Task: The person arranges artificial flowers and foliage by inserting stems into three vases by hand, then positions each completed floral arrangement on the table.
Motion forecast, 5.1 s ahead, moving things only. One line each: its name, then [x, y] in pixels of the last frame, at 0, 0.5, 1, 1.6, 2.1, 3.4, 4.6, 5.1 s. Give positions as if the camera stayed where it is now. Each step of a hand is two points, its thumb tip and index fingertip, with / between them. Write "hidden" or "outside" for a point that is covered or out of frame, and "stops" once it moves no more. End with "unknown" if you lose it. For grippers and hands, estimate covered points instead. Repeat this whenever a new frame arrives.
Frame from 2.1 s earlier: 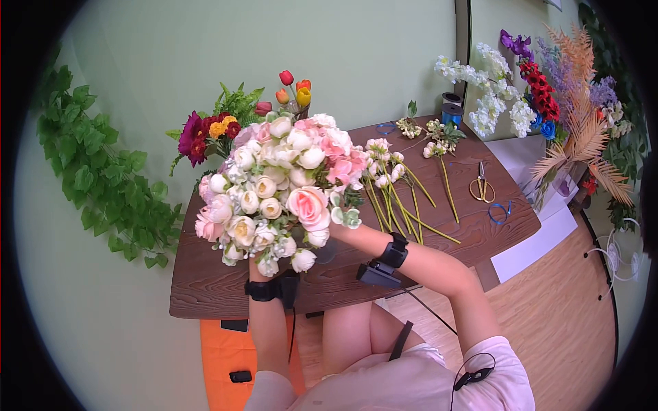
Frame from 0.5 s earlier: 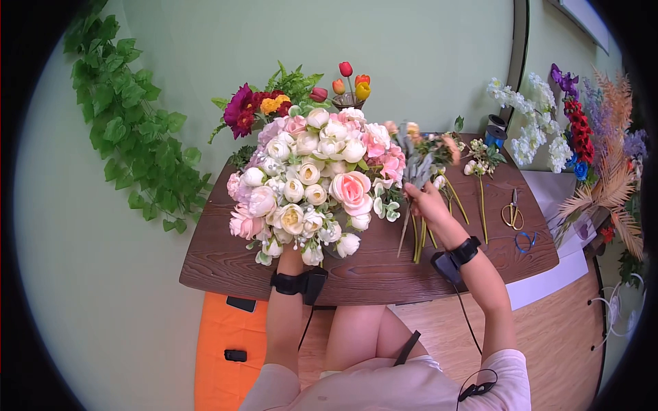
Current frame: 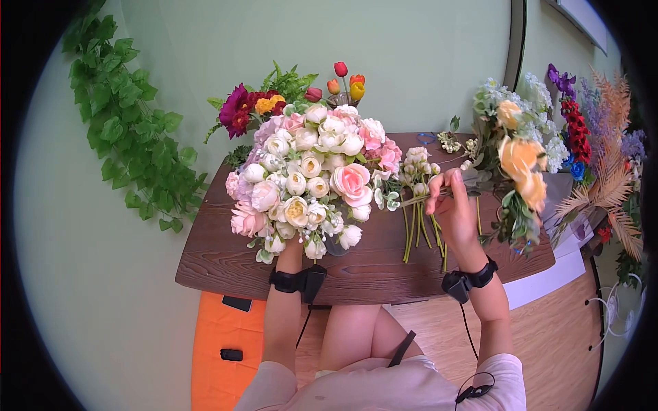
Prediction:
peach rose bunch with foliage: [509, 173] [486, 186] [477, 187] [454, 167] [461, 162] [501, 141] [453, 173] [446, 185]
left hand: [309, 209]/[317, 204] [300, 274]/[308, 263] [309, 260]/[313, 249] [312, 251]/[309, 239] [316, 248]/[309, 234] [322, 226]/[307, 209] [325, 220]/[310, 200] unknown
right hand: [457, 172]/[444, 186] [421, 177]/[406, 186] [401, 183]/[395, 185] [387, 180]/[384, 171] [413, 200]/[407, 193] [447, 157]/[440, 153] [377, 183]/[372, 189] [375, 202]/[377, 199]

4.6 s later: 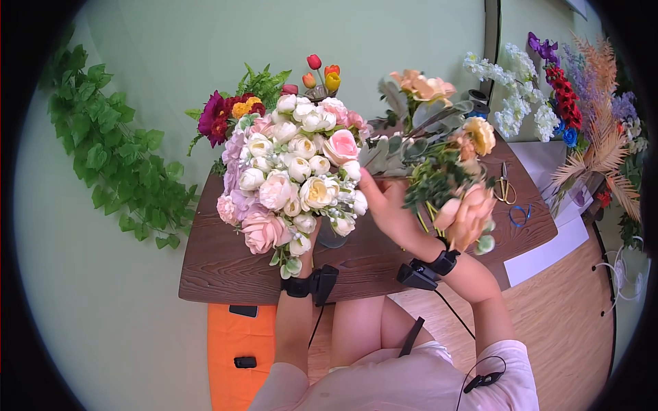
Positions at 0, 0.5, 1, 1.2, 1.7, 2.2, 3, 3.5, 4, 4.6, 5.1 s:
white, pink and lilac flower bouquet: [293, 177] hidden hidden hidden hidden hidden hidden hidden [291, 168] [282, 169] [281, 164]
peach rose bunch with foliage: [437, 154] [433, 167] [418, 140] [410, 116] [400, 114] [383, 174] [388, 188] [367, 209] [374, 193] [360, 197] [352, 199]
right hand: [359, 174]/[356, 180] [361, 193]/[364, 189] [346, 172]/[350, 163] [341, 165]/[351, 165] [346, 165]/[352, 163] [385, 189]/[381, 169] [376, 207]/[364, 191] [360, 211]/[345, 200] [354, 207]/[338, 201] [356, 207]/[336, 202] [361, 223]/[345, 212]

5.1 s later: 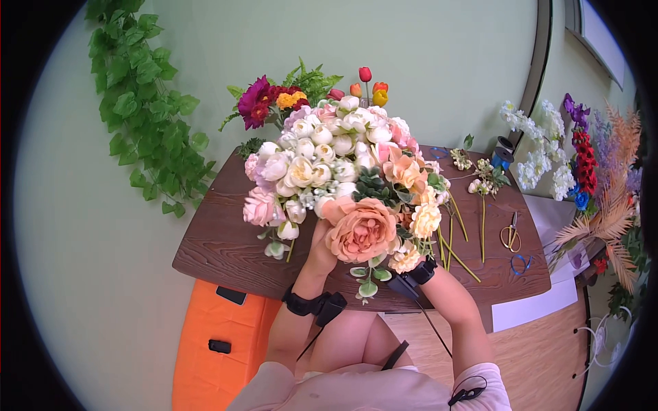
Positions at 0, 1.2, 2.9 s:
white, pink and lilac flower bouquet: [324, 164] [327, 164] [335, 172]
peach rose bunch with foliage: [382, 214] [348, 213] [271, 201]
left hand: [325, 217]/[350, 208] [322, 262]/[311, 242] [330, 231]/[314, 212]
right hand: [386, 238]/[372, 225] [364, 237]/[359, 218] [356, 211]/[365, 186]

